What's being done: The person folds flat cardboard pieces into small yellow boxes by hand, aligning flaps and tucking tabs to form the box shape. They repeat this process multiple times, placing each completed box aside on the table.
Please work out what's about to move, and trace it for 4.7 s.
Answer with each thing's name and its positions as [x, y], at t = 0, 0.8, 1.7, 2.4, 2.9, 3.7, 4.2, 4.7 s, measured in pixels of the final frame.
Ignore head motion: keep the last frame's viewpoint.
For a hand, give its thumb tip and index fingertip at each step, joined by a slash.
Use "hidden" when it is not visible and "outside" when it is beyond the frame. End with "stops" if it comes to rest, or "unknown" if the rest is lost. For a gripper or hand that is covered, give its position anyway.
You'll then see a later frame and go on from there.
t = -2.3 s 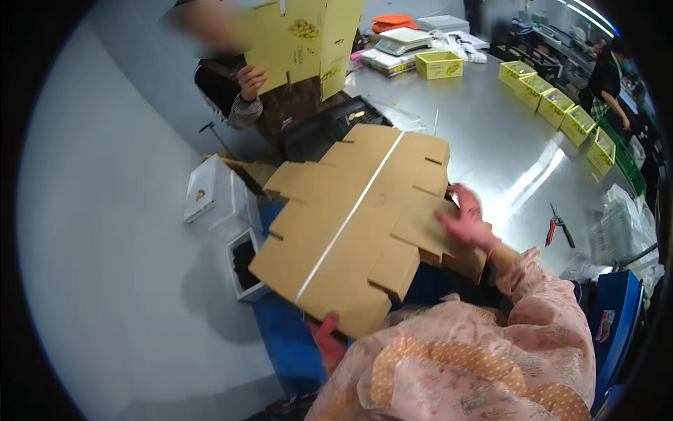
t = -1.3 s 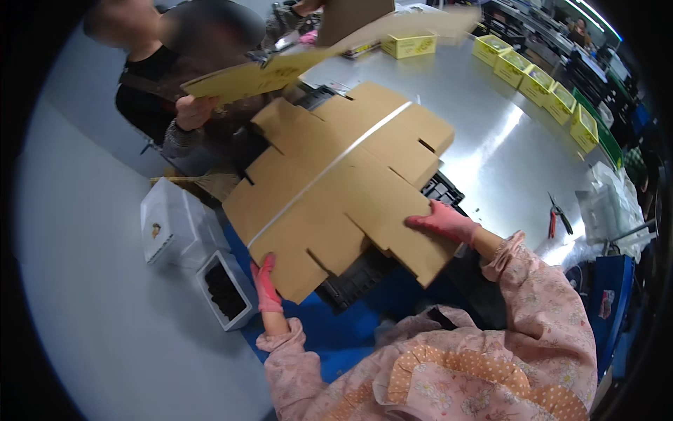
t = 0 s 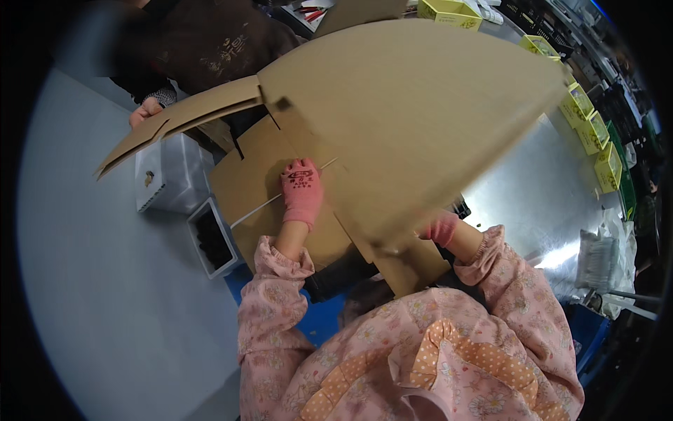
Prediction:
stack of flat cardboard blanks: [305, 216] [349, 188] stops
yellow cardboard box 1: [368, 126] [368, 126] [368, 126] [320, 168] [319, 169] [323, 152] [312, 141] [319, 139]
white plastic strap: [279, 196] hidden [471, 100] stops
left hand: [314, 173]/[307, 169] [229, 271]/[227, 275] [310, 292]/[285, 292] [265, 213]/[237, 213] [293, 192]/[256, 173] [309, 240]/[299, 205] [340, 190]/[318, 161] [342, 177]/[321, 165]
right hand: [379, 208]/[377, 228] [506, 203]/[516, 191] [446, 194]/[451, 163] [389, 133]/[397, 120] [356, 142]/[362, 123] [384, 191]/[376, 155] [331, 169]/[338, 156] [446, 232]/[415, 233]

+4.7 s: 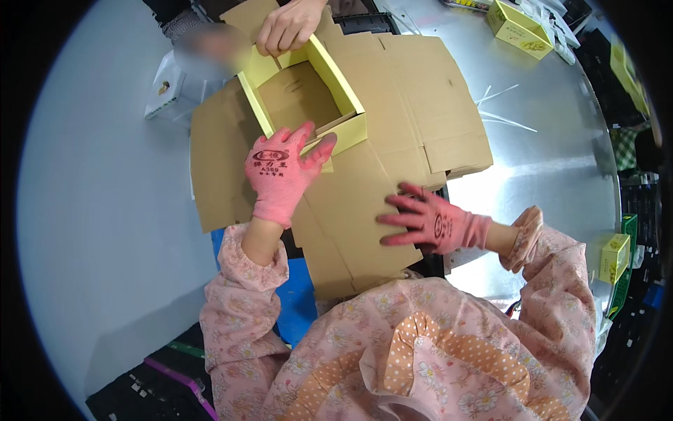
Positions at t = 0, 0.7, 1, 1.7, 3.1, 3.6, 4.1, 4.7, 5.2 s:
yellow cardboard box 1: [302, 100] [285, 95] [300, 94] [293, 92] [303, 88] [291, 98] [301, 110] [318, 110] [527, 45]
left hand: [325, 148]/[307, 129] [296, 184]/[286, 156] [318, 146]/[295, 125] [303, 137]/[262, 124] [333, 184]/[371, 145] [271, 166]/[269, 148] [295, 154]/[298, 141] [247, 160]/[248, 138] [224, 195]/[207, 197]
right hand: [418, 249]/[384, 236] [358, 24]/[345, 39] [356, 110]/[349, 82] [353, 142]/[309, 95] [360, 147]/[345, 93] [338, 176]/[332, 168] [345, 178]/[338, 174] [373, 83]/[367, 82] [463, 138]/[486, 126]

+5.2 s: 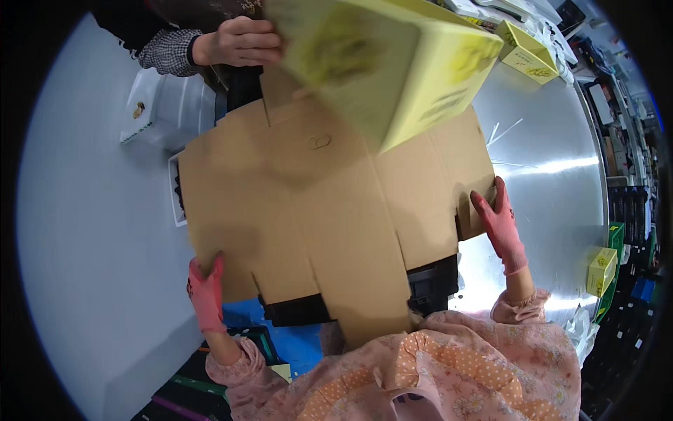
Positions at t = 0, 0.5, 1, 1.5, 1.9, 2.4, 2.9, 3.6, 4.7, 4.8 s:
yellow cardboard box 2: [336, 200] [347, 198] [334, 194] [330, 197] [329, 202] [332, 169] [325, 170] [320, 166] [311, 200] [312, 202]
left hand: [222, 257]/[201, 256] [249, 265]/[225, 250] [294, 255]/[239, 249] [310, 246]/[276, 195] [305, 325]/[319, 276] [356, 240]/[357, 193] [355, 233]/[330, 237] [334, 220]/[294, 201] [378, 305]/[367, 275] [377, 306]/[367, 277]
right hand: [475, 196]/[495, 177] [497, 192]/[512, 179] [422, 218]/[446, 190] [398, 210]/[416, 163] [418, 261]/[386, 252] [371, 236]/[396, 212] [434, 285]/[416, 272] [395, 163]/[394, 129] [374, 250]/[371, 198] [373, 253]/[368, 202]

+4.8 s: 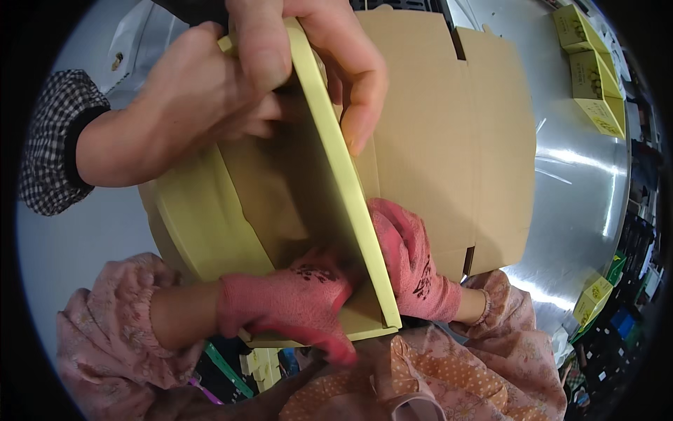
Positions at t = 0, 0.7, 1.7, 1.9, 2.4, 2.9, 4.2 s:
yellow cardboard box 2: [284, 200] [336, 148] [600, 170] stops
yellow cardboard box 3: hidden hidden hidden hidden [342, 219] [332, 231] [323, 202]
left hand: [347, 351]/[346, 297] [267, 275]/[251, 241] [207, 264]/[191, 216] [216, 257]/[191, 220] [196, 204]/[152, 215] [190, 229]/[184, 227] [255, 249]/[230, 205]
right hand: [358, 270]/[360, 213] [350, 321]/[326, 268] [538, 251]/[546, 152] [505, 132]/[494, 89] [517, 174]/[542, 152] [515, 201]/[533, 189] [444, 219]/[470, 170]

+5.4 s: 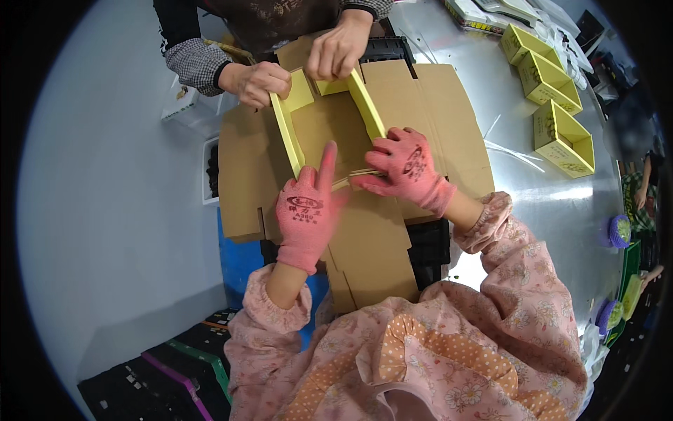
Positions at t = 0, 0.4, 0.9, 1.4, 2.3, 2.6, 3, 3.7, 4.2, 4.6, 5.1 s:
yellow cardboard box 3: [328, 128] [325, 128] [324, 138] [324, 136] [323, 188] [319, 175] [323, 187] [357, 181] [362, 172] [354, 162] [540, 123]
left hand: [340, 198]/[323, 154] [349, 195]/[320, 168] [317, 183]/[310, 161] [351, 195]/[329, 171] [350, 261]/[368, 232] [354, 245]/[378, 210] [345, 246]/[353, 222] [304, 230]/[309, 215] [293, 229]/[284, 208] [291, 197]/[275, 174] [243, 238]/[225, 224]
right hand: [356, 182]/[380, 165] [410, 236]/[386, 211] [375, 166]/[367, 127] [379, 184]/[347, 145] [369, 204]/[371, 156] [383, 193]/[382, 133] [383, 154]/[398, 134] [356, 247]/[331, 230] [361, 237]/[339, 227] [348, 225]/[336, 213] [432, 189]/[448, 154]

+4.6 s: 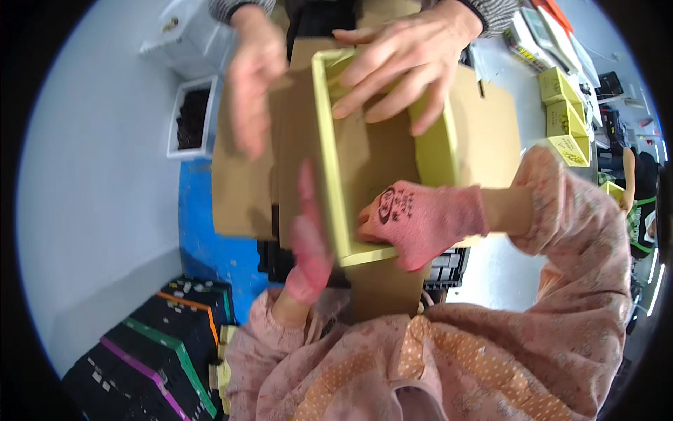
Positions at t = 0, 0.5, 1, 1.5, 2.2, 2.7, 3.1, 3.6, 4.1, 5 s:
yellow cardboard box 3: [384, 158] [565, 180] stops
yellow cardboard box 4: hidden [386, 204] [392, 153] [383, 152] [390, 158] [407, 172] [406, 139] [408, 134] [415, 140] [406, 134]
left hand: [333, 204]/[312, 165] [253, 244]/[221, 216] [241, 173]/[210, 169] [326, 196]/[301, 170] [361, 165]/[346, 113] [326, 285]/[346, 241] [393, 216]/[404, 183] [411, 221]/[393, 188] [409, 211]/[380, 193] [414, 221]/[391, 186]
right hand: [400, 253]/[386, 234] [479, 225]/[505, 197] [505, 204]/[514, 201] [437, 200]/[445, 185] [441, 182]/[461, 139] [479, 232]/[462, 224] [435, 216]/[450, 200] [455, 226]/[457, 185] [440, 281]/[447, 252] [448, 211]/[434, 185]

